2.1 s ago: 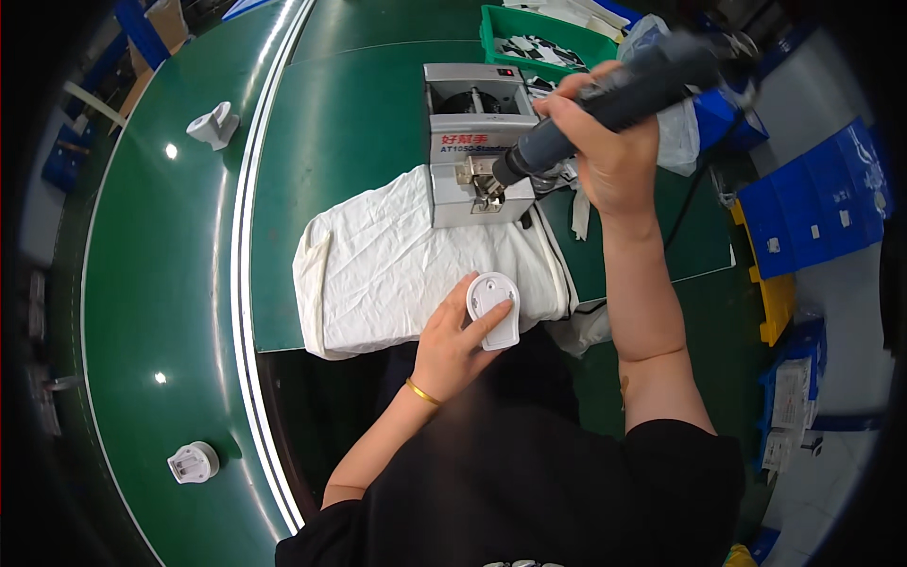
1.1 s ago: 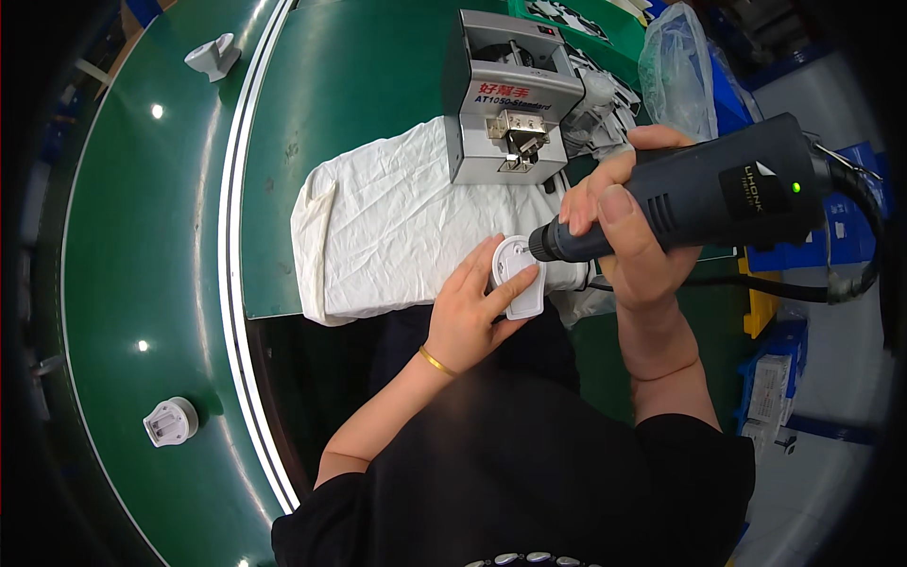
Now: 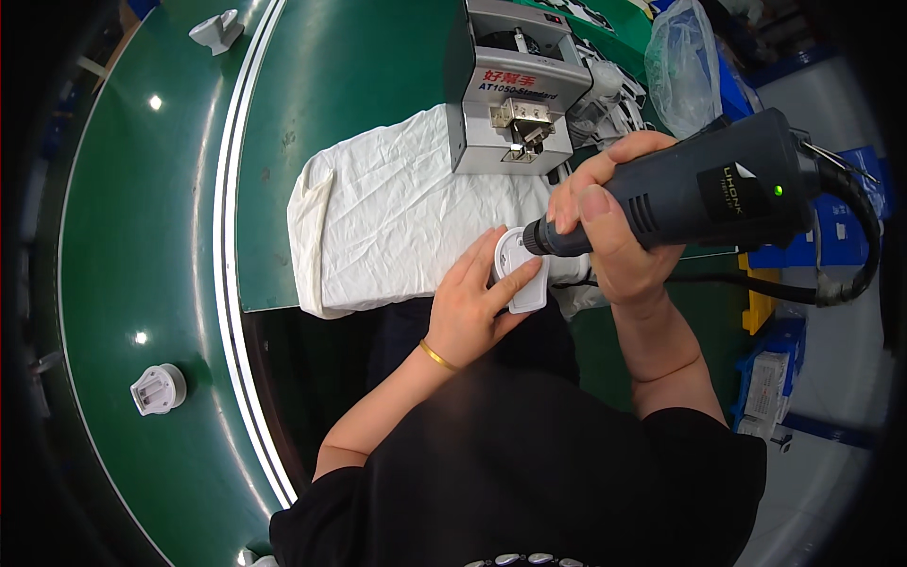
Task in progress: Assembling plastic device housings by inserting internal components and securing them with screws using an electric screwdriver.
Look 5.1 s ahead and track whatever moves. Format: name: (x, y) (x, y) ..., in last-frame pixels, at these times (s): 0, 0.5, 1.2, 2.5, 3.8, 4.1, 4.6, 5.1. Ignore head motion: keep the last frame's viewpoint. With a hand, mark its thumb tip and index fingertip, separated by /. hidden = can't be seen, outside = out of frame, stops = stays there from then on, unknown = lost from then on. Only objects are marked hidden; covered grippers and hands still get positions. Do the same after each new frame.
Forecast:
dark electric screwdriver: (672, 191) (782, 203) (674, 174) (696, 172) (709, 180) stops
white plastic device housing: (520, 269) (517, 268) (204, 146) (182, 117) stops
white plastic device housing: (157, 390) (157, 390) (157, 390) (157, 390) (154, 300) (241, 252) (479, 236) (502, 228)
white plastic battery cover: hidden hidden hidden hidden (654, 173) (610, 174) (495, 258) (501, 249)
left hand: (520, 308)/(539, 261) (508, 306)/(537, 282) (220, 184)/(195, 179) (176, 239)/(137, 224) (183, 296)/(152, 282) (278, 254)/(236, 227) (499, 258)/(449, 191) (512, 269)/(457, 201)
right hand: (581, 192)/(611, 139) (671, 137)/(674, 115) (618, 156)/(617, 146) (651, 149)/(666, 142) (660, 181)/(657, 169) (632, 179)/(634, 148) (517, 243)/(520, 211) (518, 229)/(511, 167)

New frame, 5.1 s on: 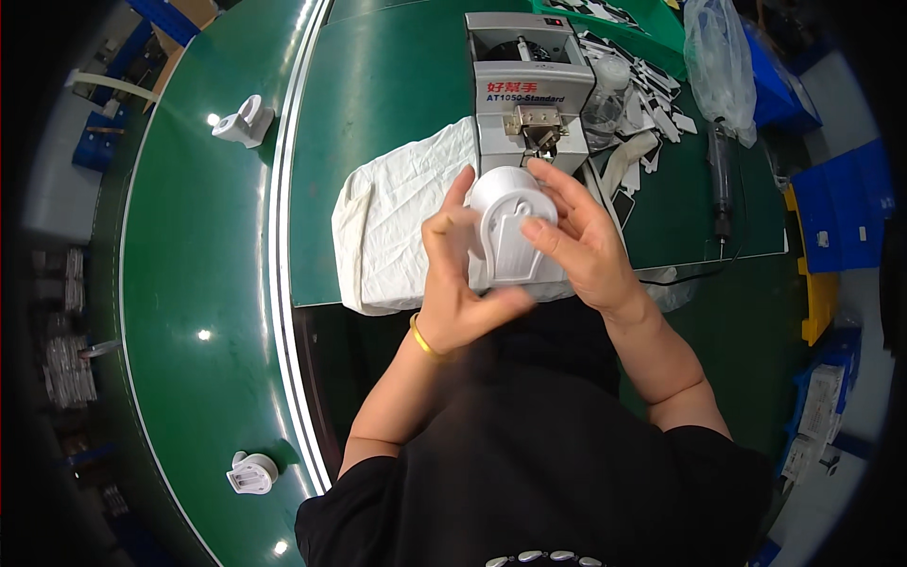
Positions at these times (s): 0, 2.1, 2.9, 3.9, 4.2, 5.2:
dark electric screwdriver: (720, 177) (608, 43) (636, 192) (599, 137) (606, 163) (688, 140)
white plastic device housing: (513, 227) (534, 274) (540, 276) (544, 277) (545, 276) (532, 272)
white plastic battery cover: (513, 247) (534, 285) (536, 286) (537, 288) (536, 286) (529, 283)
left hand: (525, 266)/(467, 203) (536, 313)/(544, 263) stops
right hand: (527, 227)/(525, 169) (546, 72)/(571, 12) (538, 196)/(555, 113) (565, 136)/(585, 78) (554, 167)/(574, 89) (677, 115)/(684, 92)

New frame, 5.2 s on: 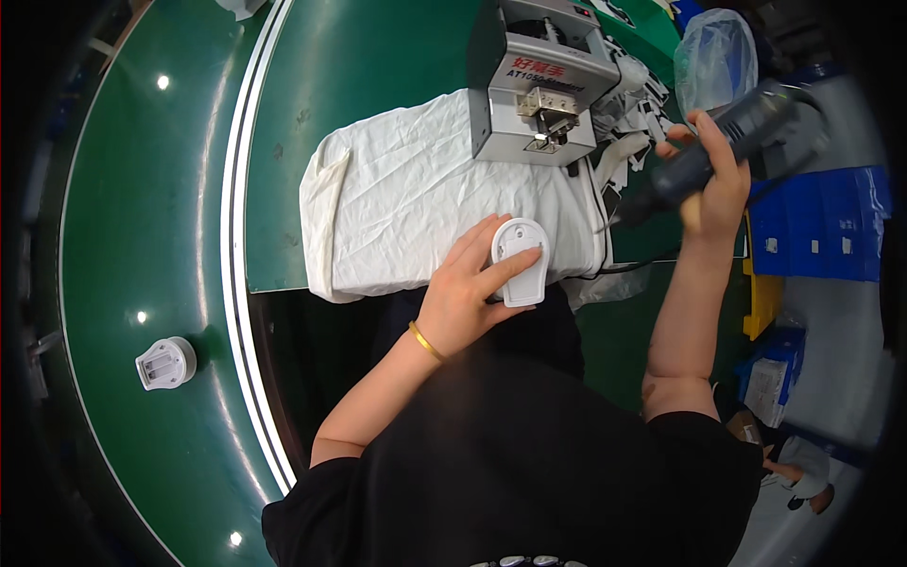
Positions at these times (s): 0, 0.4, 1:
dark electric screwdriver: (709, 153) (685, 185) hidden
left hand: (523, 303)/(540, 252) (528, 303)/(496, 206) (529, 295)/(494, 207)
right hand: (697, 127)/(702, 106) (680, 157)/(684, 163) (629, 163)/(645, 166)

